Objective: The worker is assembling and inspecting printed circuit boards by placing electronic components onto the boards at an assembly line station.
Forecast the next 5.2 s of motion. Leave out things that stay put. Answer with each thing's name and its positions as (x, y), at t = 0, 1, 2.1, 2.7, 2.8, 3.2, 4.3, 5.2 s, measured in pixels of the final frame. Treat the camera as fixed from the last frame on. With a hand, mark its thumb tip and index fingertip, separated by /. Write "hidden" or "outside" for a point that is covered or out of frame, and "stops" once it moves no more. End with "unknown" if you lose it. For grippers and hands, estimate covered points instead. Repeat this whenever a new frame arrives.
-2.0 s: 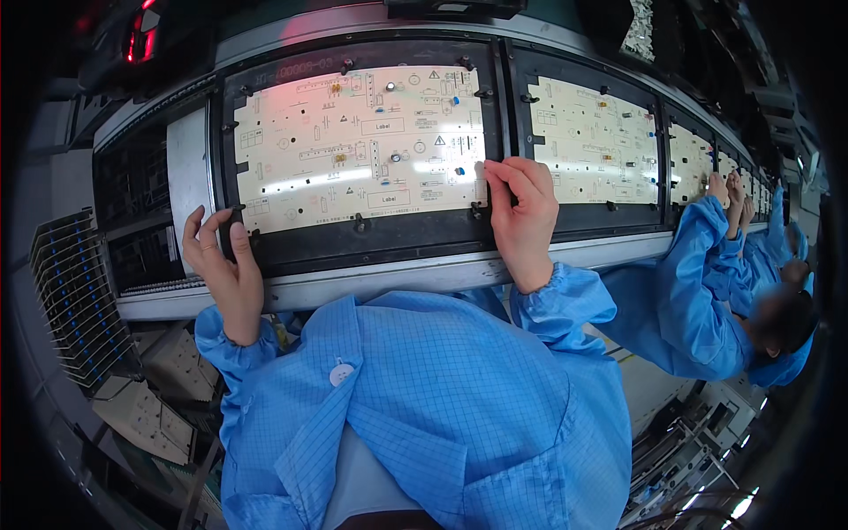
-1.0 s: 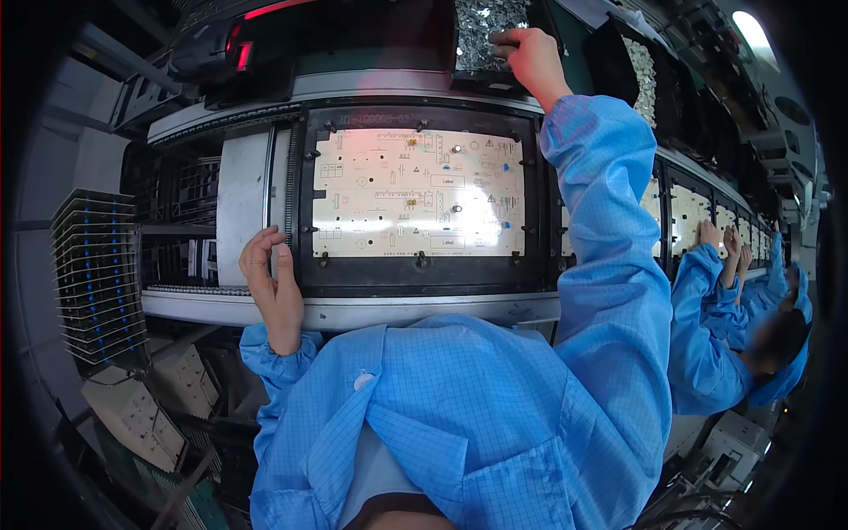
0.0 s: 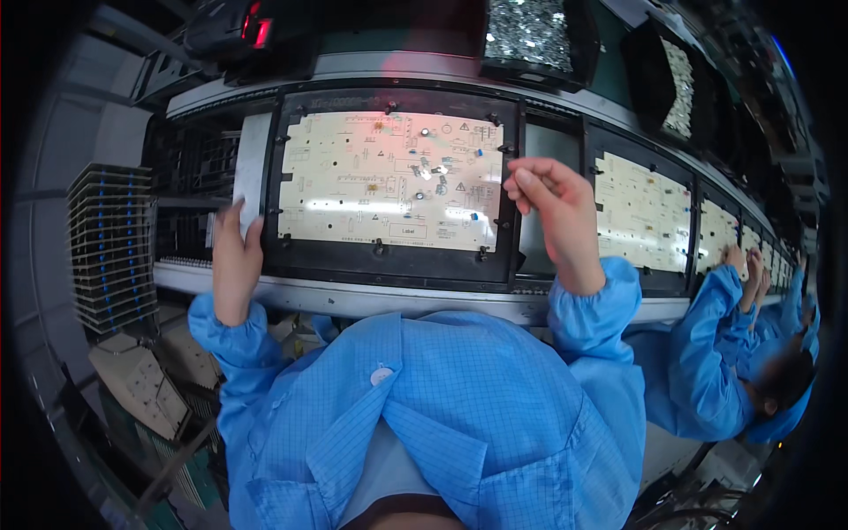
left hand: (251, 220)/(240, 197) (463, 121)/(459, 121) (476, 127)/(476, 122) (305, 355)/(306, 367) (317, 360)/(320, 378) (322, 354)/(324, 358) (221, 269)/(205, 255) (460, 119)/(461, 120)
right hand: (518, 173)/(507, 162) (507, 207)/(508, 198) (515, 165)/(514, 152) (499, 127)/(521, 104) (501, 127)/(524, 102) (502, 128)/(524, 106) (473, 196)/(469, 195) (531, 142)/(529, 138)

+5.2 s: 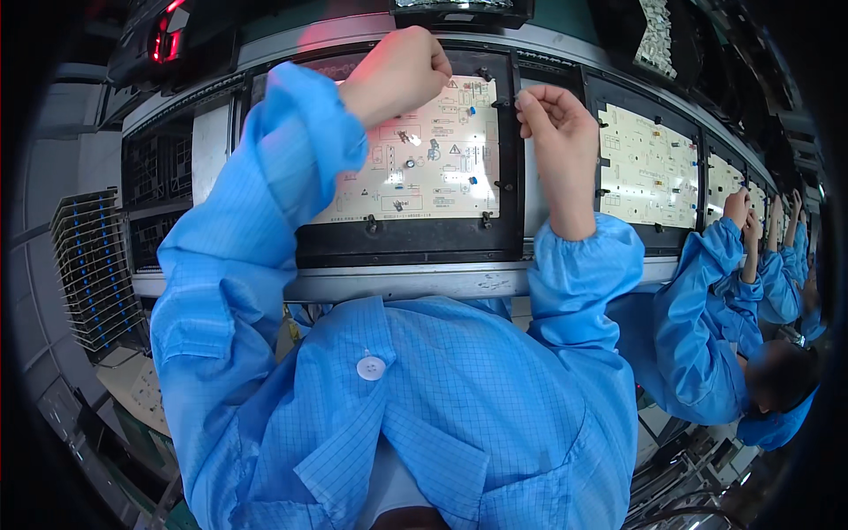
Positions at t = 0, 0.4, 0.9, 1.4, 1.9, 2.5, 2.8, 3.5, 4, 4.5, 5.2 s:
left hand: (440, 77)/(442, 78) (454, 81)/(448, 81) (465, 81)/(452, 72) (428, 83)/(425, 80) (415, 133)/(415, 125) (414, 122)/(418, 118) (458, 139)/(456, 135) (478, 133)/(473, 129) (486, 140)/(485, 132) (435, 136)/(426, 124) (489, 137)/(488, 134)
right hand: (522, 95)/(520, 92) (522, 100)/(522, 97) (519, 96)/(519, 91) (498, 84)/(514, 69) (493, 85)/(503, 69) (503, 134)/(503, 130) (495, 143)/(499, 137) (500, 142)/(506, 134) (505, 145)/(510, 139) (471, 149)/(475, 143) (533, 147)/(536, 140)

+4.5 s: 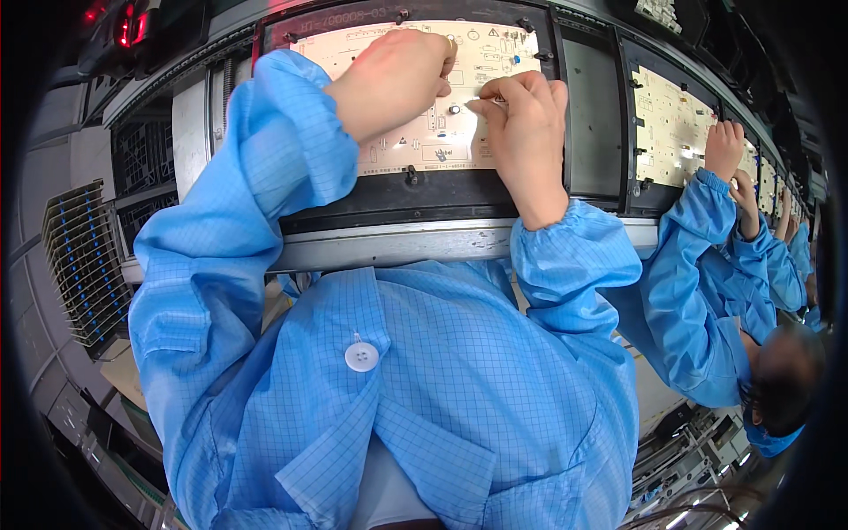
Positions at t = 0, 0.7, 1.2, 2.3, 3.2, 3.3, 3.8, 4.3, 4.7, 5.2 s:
black board carrier tray: (413, 196) (413, 196) (413, 196) (413, 196) (413, 196) (413, 196) (454, 199) (624, 213) stops
left hand: (441, 87)/(431, 74) (501, 88)/(500, 86) (508, 88)/(502, 90) (520, 94)/(519, 91) (538, 88)/(521, 80) (543, 91)/(527, 82) (545, 98)/(537, 94) (257, 145)/(272, 110) (367, 169)/(380, 130) (228, 376)/(177, 386)
right hand: (482, 100)/(487, 94) (550, 100)/(552, 94) (547, 100)/(553, 89) (474, 153)/(481, 149) (467, 153)/(473, 142) (476, 153)/(480, 142) (489, 157)/(495, 145) outside (341, 187)/(312, 168) (205, 284)/(173, 271)

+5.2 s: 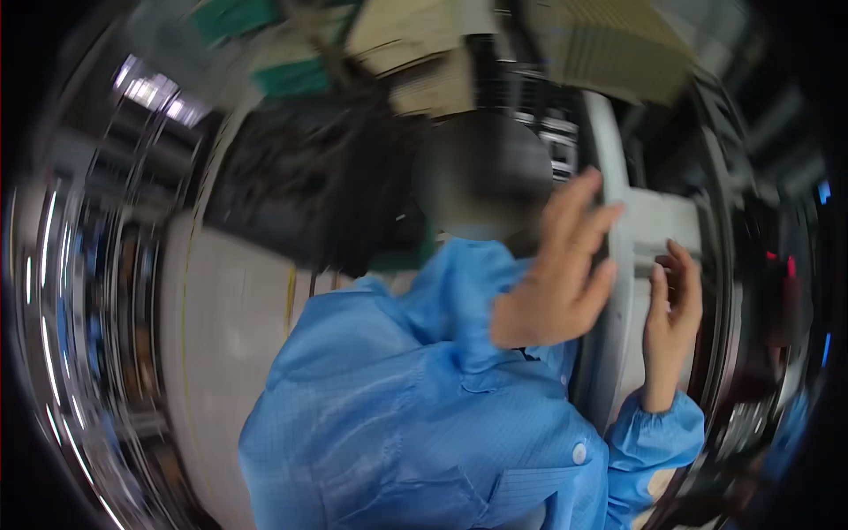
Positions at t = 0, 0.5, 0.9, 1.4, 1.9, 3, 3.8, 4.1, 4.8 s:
black board carrier tray: (298, 172) (277, 187) (242, 209) (670, 248) (671, 297) (675, 347) stops
cream printed circuit board: hidden hidden hidden hidden hidden (531, 15) (658, 60) (750, 307) (676, 321)
left hand: (606, 270)/(617, 207) (238, 239)/(237, 240) (253, 231)/(207, 242) (415, 57)/(534, 83) (652, 146)/(633, 172) (551, 26)/(527, 6) (690, 204)/(581, 52) (770, 174)/(752, 83) (688, 220)/(712, 221)
right hand: (653, 269)/(665, 241) (461, 261)/(453, 231) (514, 211)/(461, 210) (652, 405)/(687, 364) (635, 391)/(654, 382) (691, 395)/(717, 390) (671, 231)/(710, 167) (732, 391)/(756, 378) (672, 403)/(708, 406)

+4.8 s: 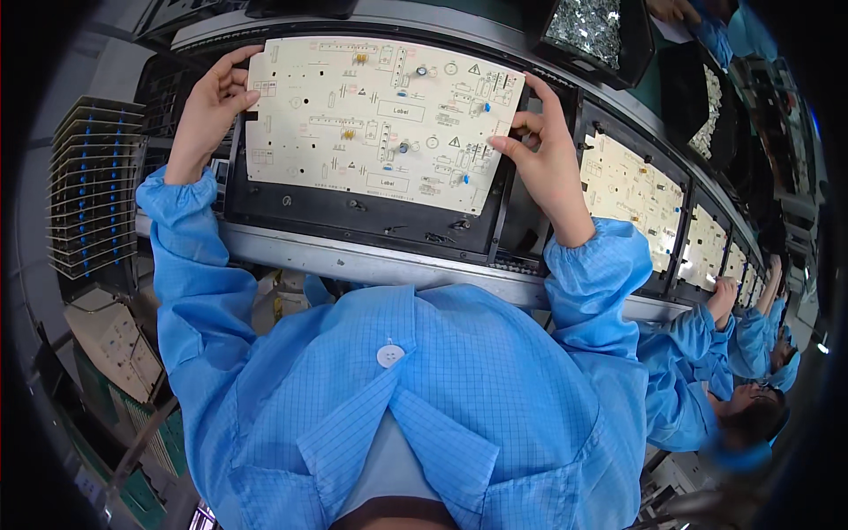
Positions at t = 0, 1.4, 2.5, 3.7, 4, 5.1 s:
cream printed circuit board: (378, 122) (379, 135) (399, 137) stops
left hand: (254, 95)/(261, 51) (349, 218)/(353, 198) (258, 190)/(260, 168) (272, 153)/(266, 130) (283, 157)/(275, 143) (330, 46)/(330, 37)
right hand: (495, 142)/(525, 77) (520, 88)/(521, 75) (516, 197)/(514, 190) (497, 219)/(503, 226) (502, 208)/(509, 210) (481, 107)/(480, 88)

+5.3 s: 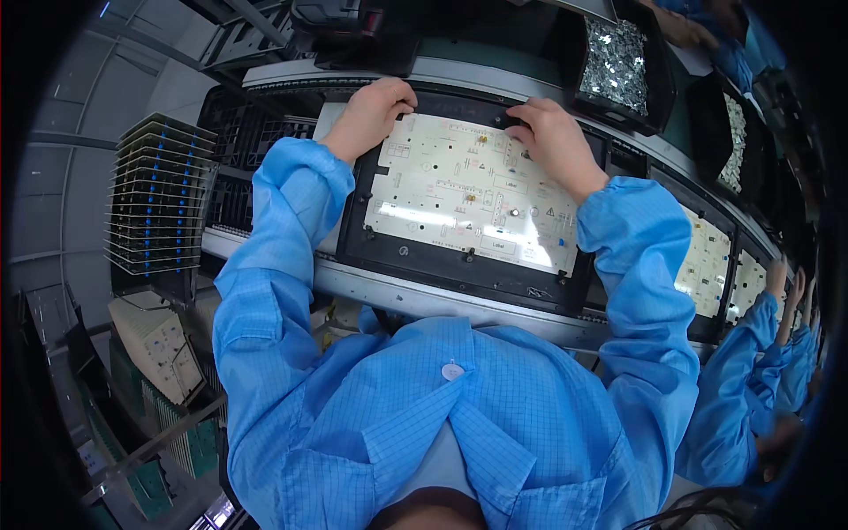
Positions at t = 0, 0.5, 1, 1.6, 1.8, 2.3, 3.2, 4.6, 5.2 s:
bunch of small metal components: hidden hidden (590, 75) (544, 151) (525, 171) (533, 198) stops
left hand: (405, 107)/(410, 101) (376, 96)/(388, 83) (321, 105)/(325, 92) (329, 111)/(334, 101) (329, 111)/(334, 102) (362, 107)/(369, 102) (513, 160)/(516, 158) (540, 144)/(536, 143) (552, 151)/(540, 144)
right hand: (516, 129)/(514, 114) (508, 125)/(518, 129) (586, 74)/(597, 74) (555, 147)/(555, 150) (545, 168)/(543, 170) (608, 210)/(600, 214) (568, 147)/(585, 129) (591, 67)/(591, 67) (585, 62)/(583, 60)

